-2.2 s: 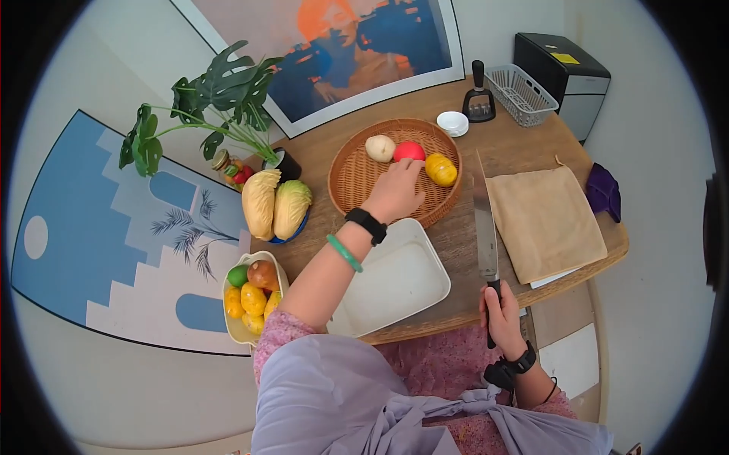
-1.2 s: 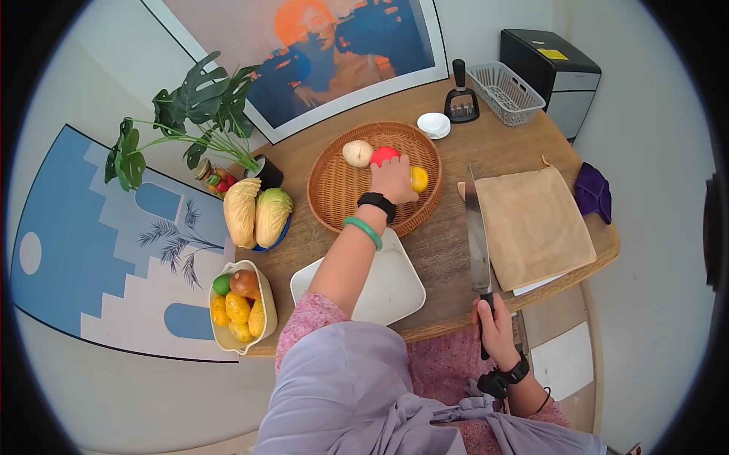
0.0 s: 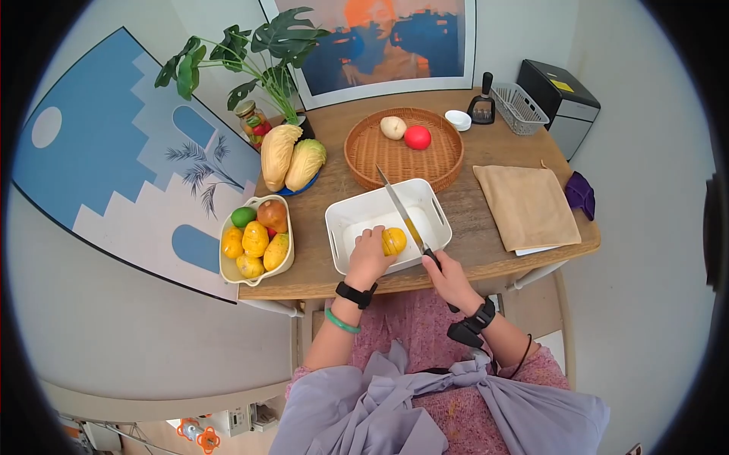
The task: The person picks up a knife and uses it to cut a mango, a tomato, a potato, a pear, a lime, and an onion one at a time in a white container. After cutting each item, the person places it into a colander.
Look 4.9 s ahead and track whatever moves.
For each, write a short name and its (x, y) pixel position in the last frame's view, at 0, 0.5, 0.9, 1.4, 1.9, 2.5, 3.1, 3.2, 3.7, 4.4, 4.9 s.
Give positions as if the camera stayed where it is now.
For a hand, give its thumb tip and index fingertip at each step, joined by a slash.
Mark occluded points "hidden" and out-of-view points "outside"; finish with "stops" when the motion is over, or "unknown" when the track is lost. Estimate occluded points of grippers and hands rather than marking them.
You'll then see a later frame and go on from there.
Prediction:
yellow mango: (391, 241) (389, 238) (388, 238) (395, 235) (396, 233) stops
left hand: (392, 259)/(383, 232) (381, 248)/(380, 226) (382, 245)/(378, 225) (389, 244)/(387, 223) (388, 244)/(384, 221) (390, 242)/(381, 219) (389, 240)/(381, 219) (389, 241)/(380, 219) (385, 243)/(380, 219) (389, 241)/(380, 219) (395, 241)/(390, 223)

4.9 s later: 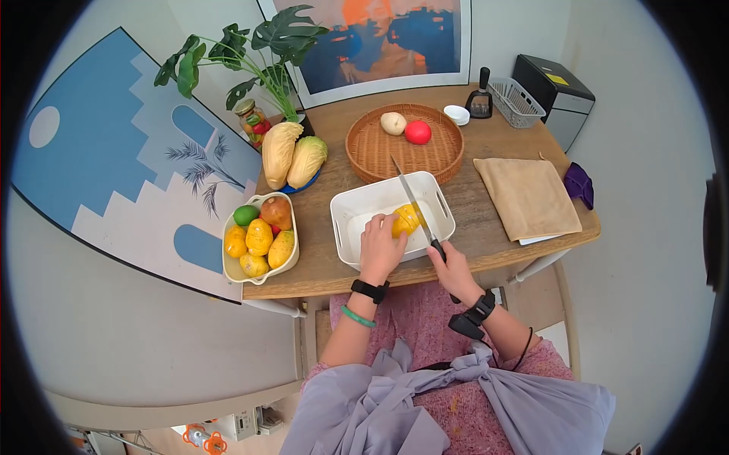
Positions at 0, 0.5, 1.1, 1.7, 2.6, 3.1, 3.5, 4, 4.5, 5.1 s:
left hand: (402, 234)/(397, 216) (400, 233)/(391, 214) (411, 230)/(406, 197) (415, 230)/(406, 205) (393, 238)/(393, 213) stops

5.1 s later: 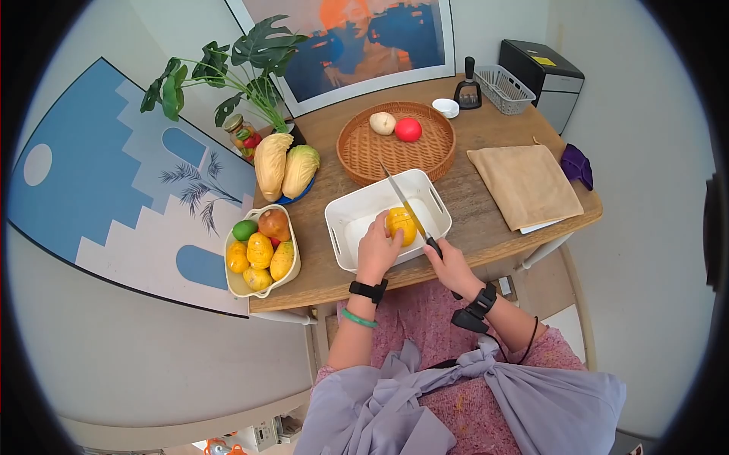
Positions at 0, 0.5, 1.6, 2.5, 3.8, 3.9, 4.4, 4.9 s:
left hand: (401, 231)/(387, 214) (397, 232)/(386, 218) (394, 230)/(385, 216) (397, 234)/(383, 216) (402, 242)/(393, 216) (404, 240)/(390, 215) (408, 239)/(390, 215) (407, 233)/(400, 207)

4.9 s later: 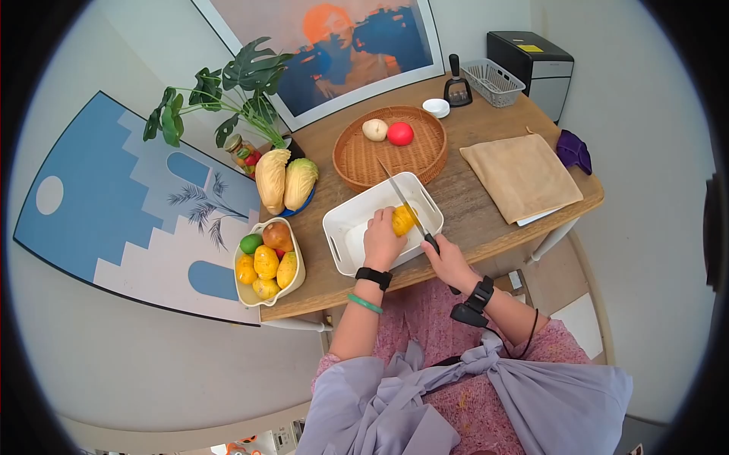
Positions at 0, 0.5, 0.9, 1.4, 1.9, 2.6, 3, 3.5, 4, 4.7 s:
left hand: (403, 235)/(394, 210) (398, 236)/(381, 219) (396, 234)/(381, 218) (397, 235)/(381, 218) (396, 235)/(380, 221) (398, 235)/(382, 220) (398, 235)/(382, 220) (397, 236)/(382, 221) (396, 236)/(381, 222) (398, 234)/(383, 216)

